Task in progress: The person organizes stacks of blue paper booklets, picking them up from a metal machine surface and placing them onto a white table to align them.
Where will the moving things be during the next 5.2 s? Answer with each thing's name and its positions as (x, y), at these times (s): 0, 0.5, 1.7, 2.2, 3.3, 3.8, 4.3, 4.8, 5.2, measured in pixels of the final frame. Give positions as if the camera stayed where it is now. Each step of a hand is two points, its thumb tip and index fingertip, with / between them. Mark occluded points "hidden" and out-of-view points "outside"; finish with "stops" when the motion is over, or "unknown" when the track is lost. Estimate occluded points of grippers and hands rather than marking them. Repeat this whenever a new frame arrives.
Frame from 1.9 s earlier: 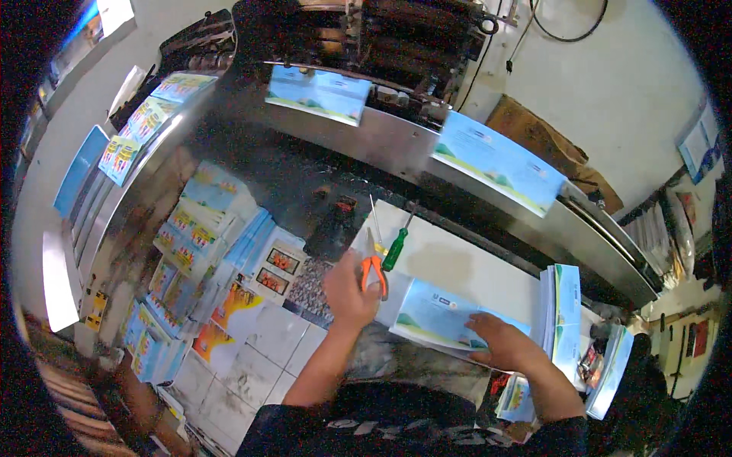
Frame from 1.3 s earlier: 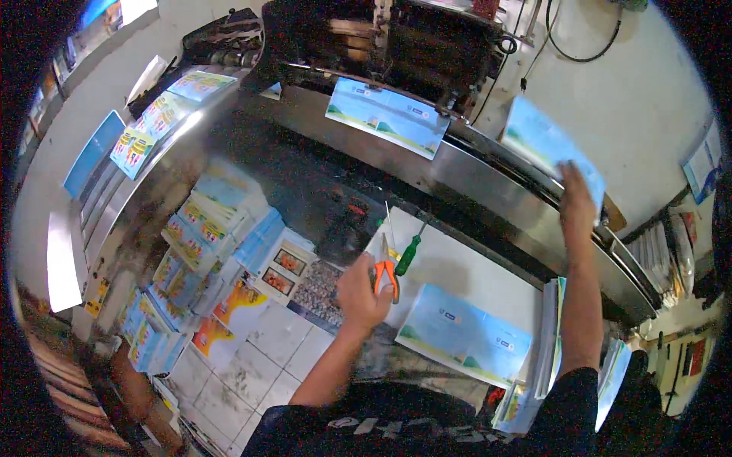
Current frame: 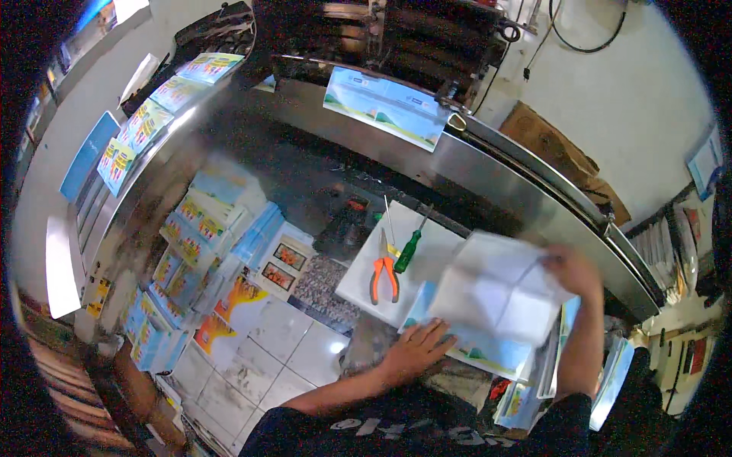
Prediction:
light blue booklet: (498, 287) (536, 175) (390, 104) (390, 104) hidden hidden hidden hidden hidden
light blue booklet: (475, 345) (475, 345) (554, 132) (359, 85) stops
light blue booklet: hidden hidden (478, 318) (475, 316) (535, 175) (510, 159) stops
left hand: (443, 362)/(454, 338) (443, 356)/(455, 332) (438, 333)/(430, 286) (439, 333)/(430, 287) (441, 316)/(431, 278) (363, 212)/(355, 200) (342, 185)/(339, 180) (331, 188)/(327, 188) (325, 198)/(309, 192)
right hand: (545, 262)/(547, 254) (550, 208)/(543, 194) (572, 175)/(567, 150) (495, 313)/(502, 282) (547, 204)/(539, 187) (477, 353)/(485, 317) (469, 361)/(481, 321) (472, 357)/(478, 320) (476, 353)/(485, 317)

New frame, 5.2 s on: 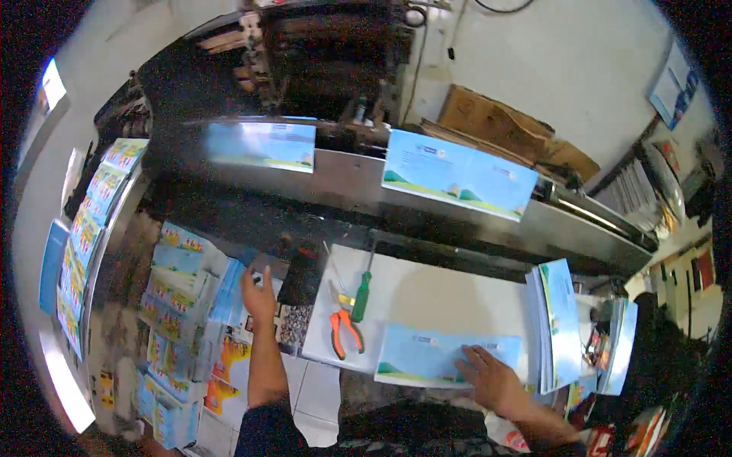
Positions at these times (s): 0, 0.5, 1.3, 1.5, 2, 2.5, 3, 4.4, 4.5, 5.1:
light blue booklet: (447, 356) (449, 360) (525, 146) (500, 177) (501, 187) (501, 187) (501, 187) hidden hidden hidden
light blue booklet: hidden hidden (451, 353) (451, 353) (452, 351) (476, 275) (297, 136) stops
left hand: (268, 271)/(251, 267) (341, 390)/(320, 374) (424, 399)/(436, 372) (427, 399)/(437, 372) (416, 382)/(405, 354) (413, 378)/(388, 349) (412, 371)/(393, 341) (397, 353)/(374, 322) (396, 351)/(372, 321) (386, 363)/(354, 330)
right hand: (462, 395)/(462, 360) (467, 393)/(455, 379) (538, 176)/(528, 152) (505, 208)/(501, 187) (462, 389)/(457, 357) (535, 250)/(529, 233) (502, 239)/(497, 225) (453, 339)/(452, 309) (446, 368)/(443, 329) (444, 372)/(440, 328)

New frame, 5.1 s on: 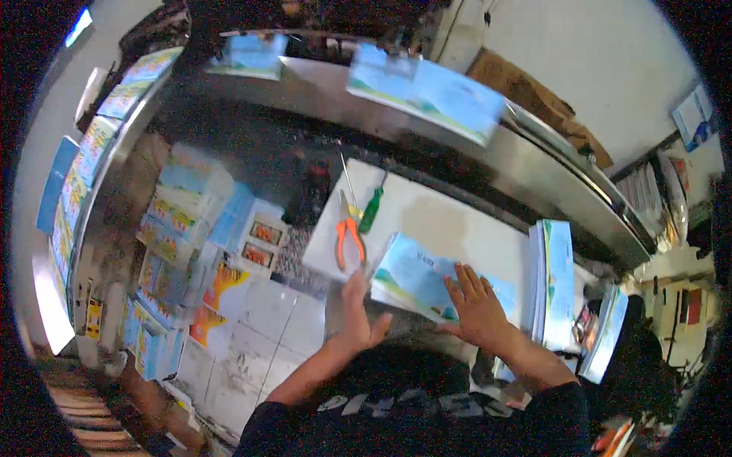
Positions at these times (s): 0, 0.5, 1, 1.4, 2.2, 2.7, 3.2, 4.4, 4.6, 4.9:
thick stack of blue booklets: (552, 283) (552, 283) (552, 283) (552, 283) (552, 283) (552, 283) (552, 283) (552, 283) (552, 283) (591, 275)
light blue booklet: (443, 283) (506, 192) (513, 126) (513, 126) (513, 126) (513, 126) (513, 126) hidden hidden hidden
light blue booklet: hidden (451, 283) (451, 283) (451, 280) (455, 256) (513, 117) (301, 42) stops
light blue booklet: hidden hidden hidden hidden hidden (446, 274) (445, 269) (448, 81) stops
left hand: (390, 316)/(363, 278) (404, 322)/(386, 287) (395, 312)/(377, 280) (407, 302)/(390, 265) (401, 290)/(380, 251) (398, 279)/(378, 243) (396, 284)/(377, 244) (394, 275)/(377, 238) (430, 296)/(429, 254) (445, 298)/(449, 260)
right hand: (443, 333)/(447, 287) (572, 203)/(567, 195) (507, 199)/(506, 183) (455, 326)/(457, 295) (500, 260)/(494, 248) (521, 166)/(514, 147) (457, 311)/(453, 288) (579, 317)/(594, 316) (569, 326)/(582, 331) (547, 323)/(544, 331)

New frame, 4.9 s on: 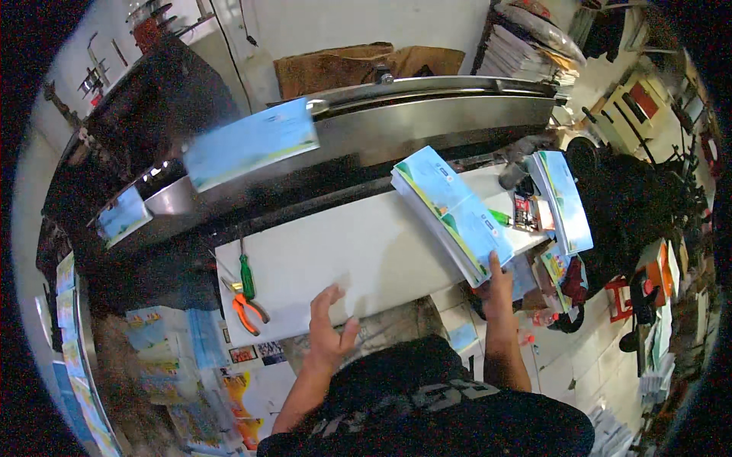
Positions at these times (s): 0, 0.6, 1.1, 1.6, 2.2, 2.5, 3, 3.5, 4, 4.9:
thick stack of blue booklets: (453, 215) (390, 234) (355, 277) (351, 279) (345, 273) (393, 274) (382, 250) (356, 265) (355, 274) (358, 274)
left hand: (358, 317)/(333, 288) (410, 308)/(369, 281) (305, 334)/(294, 304) (312, 319)/(285, 300) (314, 327)/(294, 320) (377, 347)/(368, 340) (406, 346)/(386, 312) (319, 326)/(309, 310) (315, 312)/(274, 282) (313, 304)/(293, 290)
right hand: (491, 253)/(498, 258) (382, 311)/(389, 290) (421, 275)/(411, 214) (410, 263)/(416, 231) (405, 242)/(415, 220) (385, 301)/(402, 263) (409, 273)/(411, 222) (417, 250)/(452, 193) (430, 265)/(429, 222) (454, 223)/(434, 224)

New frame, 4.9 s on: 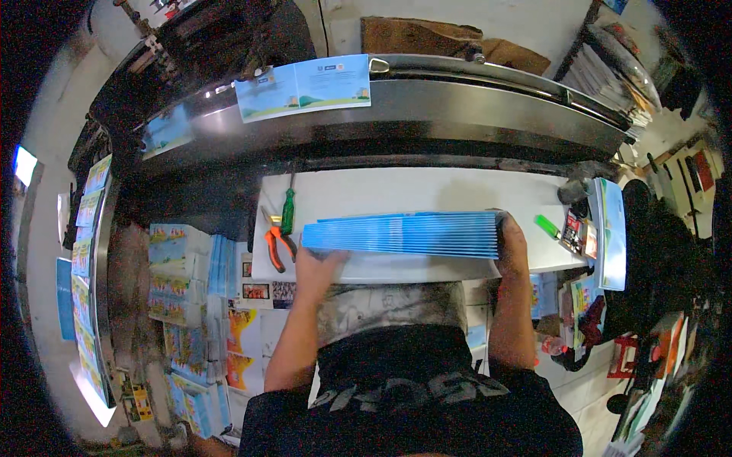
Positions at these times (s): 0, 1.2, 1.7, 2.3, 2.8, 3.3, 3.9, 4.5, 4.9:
booklet with yellow cartoon cover: hidden (400, 242) (385, 232) (389, 246) (391, 246) (398, 253) (396, 254) (400, 230) (400, 226)
left hand: (345, 252)/(331, 233) (351, 247)/(325, 242) (354, 268)/(325, 237) (390, 299)/(385, 271) (370, 312)/(365, 304) (369, 317)/(366, 308) (381, 319)/(379, 313) (393, 300)/(391, 273) (391, 303)/(391, 274)
right hand: (502, 216)/(483, 212) (441, 252)/(458, 207) (417, 244)/(405, 230) (415, 292)/(399, 251) (414, 288)/(399, 241) (409, 295)/(402, 250) (409, 291)/(402, 256) (402, 190)/(398, 175) (404, 187)/(397, 172)

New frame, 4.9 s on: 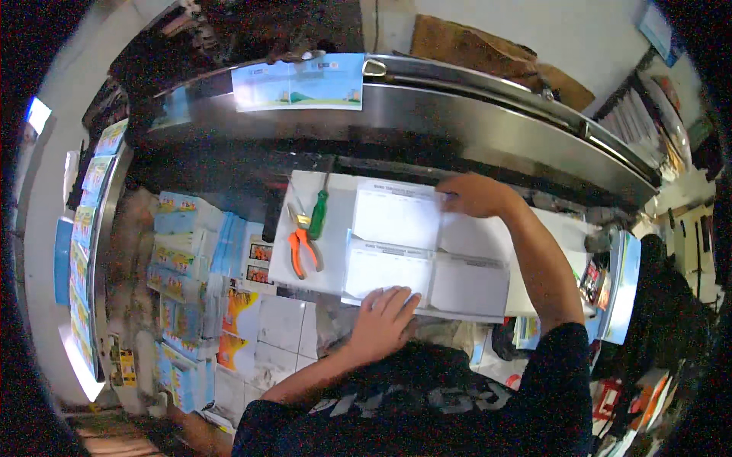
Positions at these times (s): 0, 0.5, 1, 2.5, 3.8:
booklet with yellow cartoon cover: (432, 249) (428, 229) (442, 90) (245, 92) (197, 96)
left hand: (410, 324)/(415, 297) (416, 326)/(423, 302) (387, 317)/(383, 298) (302, 247)/(288, 232) (209, 107)/(220, 107)
right hand: (445, 210)/(439, 192) (488, 189)/(476, 170) (463, 145)/(450, 124) (445, 289)/(431, 258) (441, 311)/(438, 271)

